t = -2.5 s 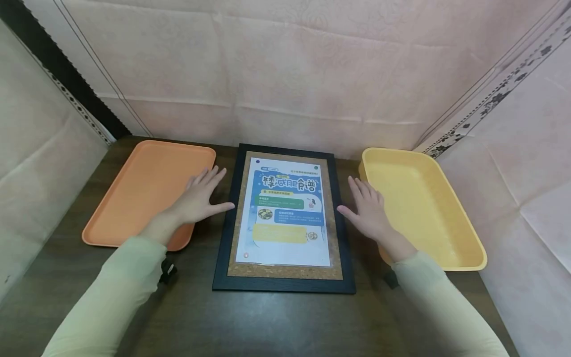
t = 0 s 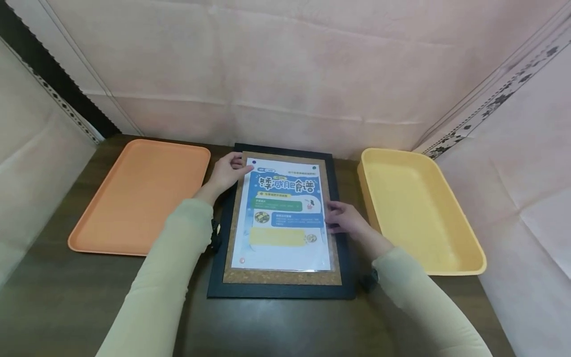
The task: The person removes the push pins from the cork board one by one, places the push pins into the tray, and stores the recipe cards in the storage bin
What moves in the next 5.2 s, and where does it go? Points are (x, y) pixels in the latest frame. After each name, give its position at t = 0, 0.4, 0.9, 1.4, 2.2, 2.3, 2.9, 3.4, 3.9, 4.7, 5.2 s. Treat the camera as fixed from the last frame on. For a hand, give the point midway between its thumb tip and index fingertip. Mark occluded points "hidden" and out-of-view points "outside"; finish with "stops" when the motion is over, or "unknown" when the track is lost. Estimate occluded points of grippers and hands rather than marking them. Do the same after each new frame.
left hand: (245, 160) (250, 159) (252, 160) (251, 161) (252, 161) (252, 162) (254, 161) (254, 160) (250, 159) (246, 155) (232, 150)

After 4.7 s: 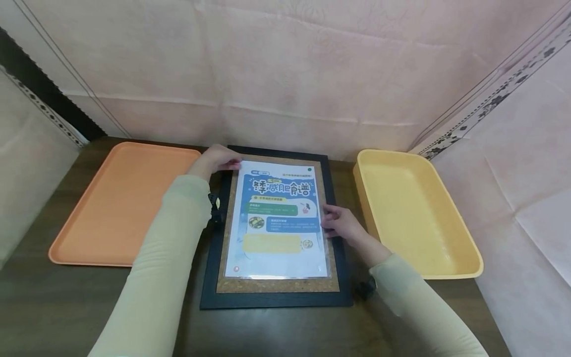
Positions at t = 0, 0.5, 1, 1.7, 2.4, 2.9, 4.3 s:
purple push pin: hidden hidden (199, 158) (161, 168) hidden hidden hidden
left hand: (239, 158) (225, 152) (198, 155) (161, 166) (153, 180) (152, 183) (201, 181)

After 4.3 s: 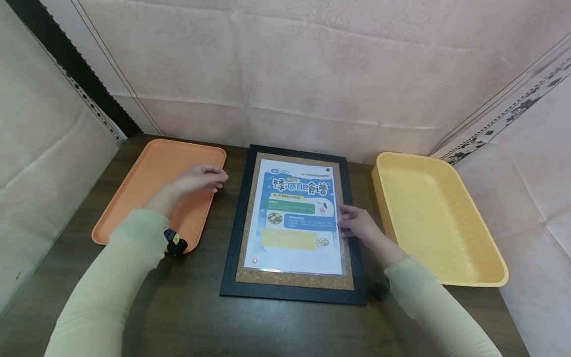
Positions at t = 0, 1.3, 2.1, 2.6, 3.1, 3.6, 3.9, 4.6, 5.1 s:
pale pink push pin: (254, 260) (254, 260) hidden hidden hidden hidden hidden (247, 214) (221, 195)
left hand: (225, 177) (252, 250) (253, 262) (254, 262) (254, 261) (257, 257) (259, 246) (245, 215) (219, 196)

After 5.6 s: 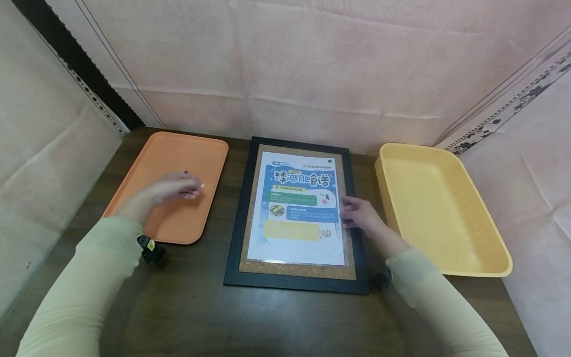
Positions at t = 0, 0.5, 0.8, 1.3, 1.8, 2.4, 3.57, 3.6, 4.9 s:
pale pink push pin: (202, 184) (185, 187) (186, 188) (187, 190) stops
left hand: (201, 185) (184, 185) (184, 186) (186, 190) (186, 183) (225, 158) (283, 150) (285, 150) (325, 156)

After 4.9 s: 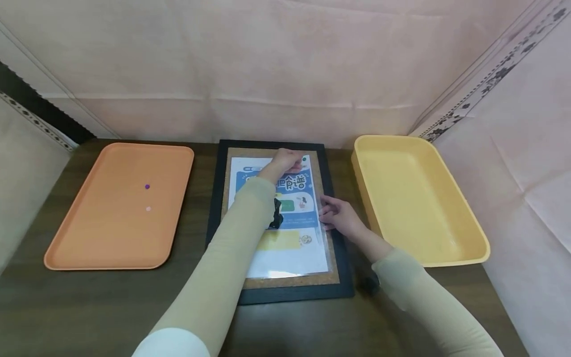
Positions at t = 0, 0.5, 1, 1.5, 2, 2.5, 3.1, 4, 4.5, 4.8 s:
left hand: (299, 154) (299, 160) (301, 160) (299, 156) (293, 155) (283, 154) (265, 158) (240, 162) (225, 167) (215, 172)

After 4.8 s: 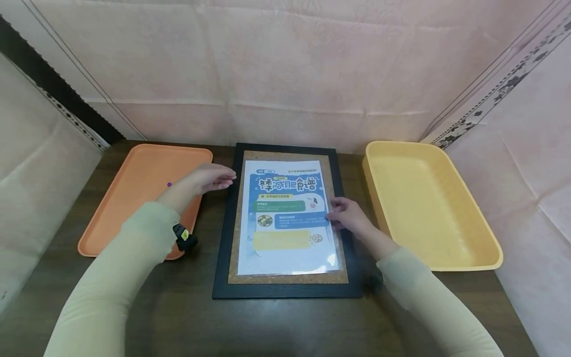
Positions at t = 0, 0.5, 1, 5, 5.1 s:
laminated recipe card: (286, 213) (287, 213) (299, 206) (426, 210) (426, 210)
left hand: (232, 173) (220, 181) (212, 188) (162, 198) (159, 199)
right hand: (326, 206) (328, 205) (342, 196) (451, 180) (447, 180)

